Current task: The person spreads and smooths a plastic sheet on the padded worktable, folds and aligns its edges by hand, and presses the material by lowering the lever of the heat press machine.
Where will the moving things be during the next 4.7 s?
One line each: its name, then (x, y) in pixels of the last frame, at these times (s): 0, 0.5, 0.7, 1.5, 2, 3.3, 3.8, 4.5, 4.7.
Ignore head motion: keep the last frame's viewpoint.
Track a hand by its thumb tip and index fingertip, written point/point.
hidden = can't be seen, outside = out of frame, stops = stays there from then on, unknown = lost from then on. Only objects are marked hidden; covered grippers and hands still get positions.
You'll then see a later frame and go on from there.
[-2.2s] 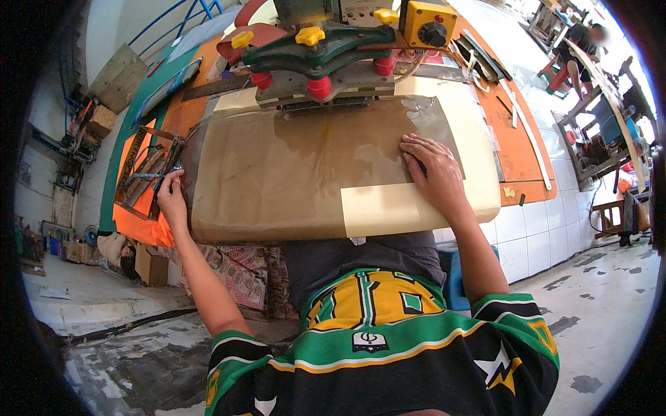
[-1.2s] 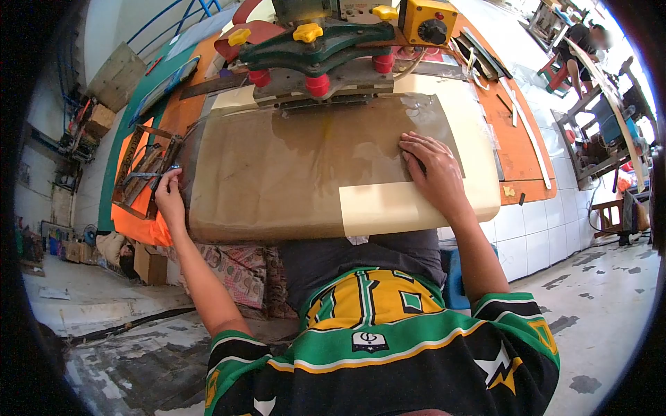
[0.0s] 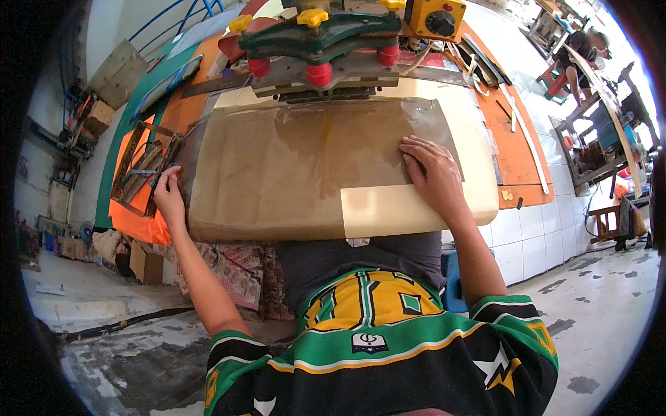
left hand: (172, 173)/(176, 168) (160, 178)/(164, 170) (154, 181)/(158, 173) (139, 187)/(142, 179) (141, 201)/(142, 192) (165, 219)/(152, 208) (221, 192)/(207, 174) unknown
right hand: (410, 158)/(406, 148) (413, 153)/(408, 145) (415, 152)/(410, 144) (414, 151)/(411, 143) (416, 151)/(412, 143) (439, 140)/(456, 124) (440, 132)/(442, 130) (441, 136)/(439, 131) (445, 142)/(437, 142)

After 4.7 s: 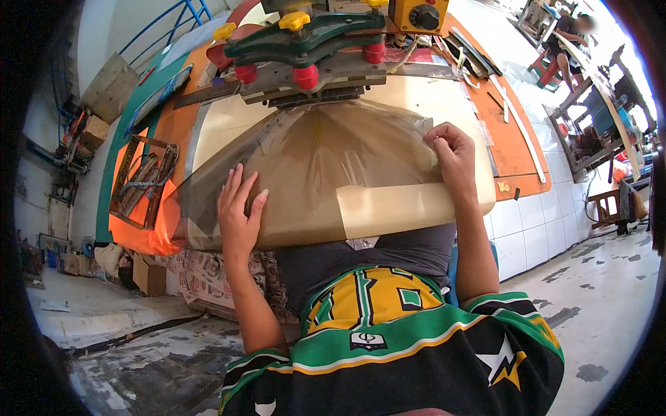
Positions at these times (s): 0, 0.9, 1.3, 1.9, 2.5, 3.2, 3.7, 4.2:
translucent brown plastic sheet: (315, 175) (330, 181) (331, 182) (334, 183) (330, 181) (312, 195) (313, 197) (325, 190)
left hand: (263, 193)/(253, 173) (266, 221)/(260, 203) (267, 203)/(262, 189) (352, 147)/(352, 133) (365, 130)/(360, 118) (367, 134)/(364, 124) stops
right hand: (436, 137)/(429, 138) (495, 139)/(485, 136) (479, 128)/(466, 129) (385, 122)/(386, 115) (384, 113)/(385, 114) (381, 117)/(383, 113) (380, 119)/(383, 118) (381, 118)/(386, 120)

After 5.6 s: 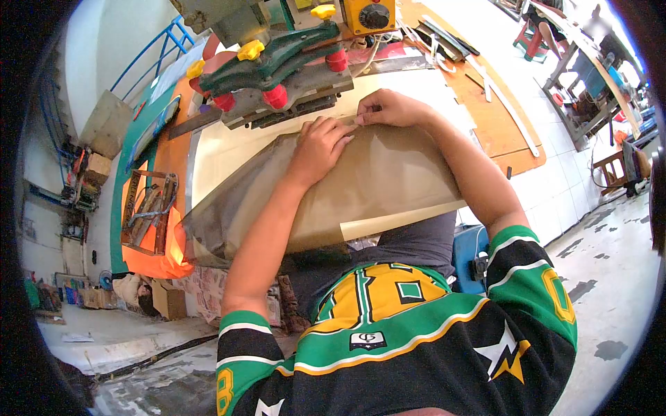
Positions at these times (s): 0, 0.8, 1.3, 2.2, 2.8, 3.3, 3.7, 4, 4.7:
translucent brown plastic sheet: (331, 188) (323, 189) (324, 193) (320, 197) (321, 201) (319, 201) (323, 205) (324, 204) (315, 208)
left hand: (349, 141)/(351, 129) (335, 135)/(329, 131) (305, 149)/(301, 142) (275, 140)/(276, 142) (278, 149)/(271, 147) (270, 144)/(270, 154) (281, 144)/(283, 155) (279, 145)/(280, 155) (273, 143)/(272, 154)
right hand: (360, 121)/(363, 120) (364, 123)/(368, 122) (362, 124)/(370, 124) (364, 126)/(372, 126) (372, 130)/(377, 127) (373, 136)/(380, 132) (357, 137)/(358, 133) (356, 120)/(357, 125) (325, 155)/(311, 145)

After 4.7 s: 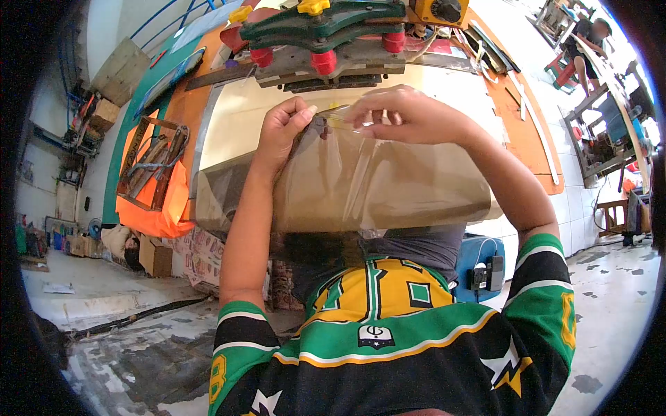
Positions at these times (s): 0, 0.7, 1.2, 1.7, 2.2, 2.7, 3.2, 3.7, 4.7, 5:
left hand: (312, 110)/(307, 121) (322, 114)/(314, 124) (325, 117)/(318, 126) (326, 118)/(319, 127) (325, 116)/(315, 127) (328, 119)/(321, 128) (330, 121)/(322, 129) (333, 125)/(325, 127) (307, 101)/(305, 105) (302, 74)/(301, 80)
right hand: (368, 134)/(354, 121) (330, 129)/(335, 120) (331, 129)/(335, 121) (334, 130)/(335, 123) (341, 122)/(342, 117) (340, 131)/(337, 122) (341, 129)/(340, 124) (343, 132)/(344, 127) (337, 141)/(342, 134) (338, 141)/(341, 135)

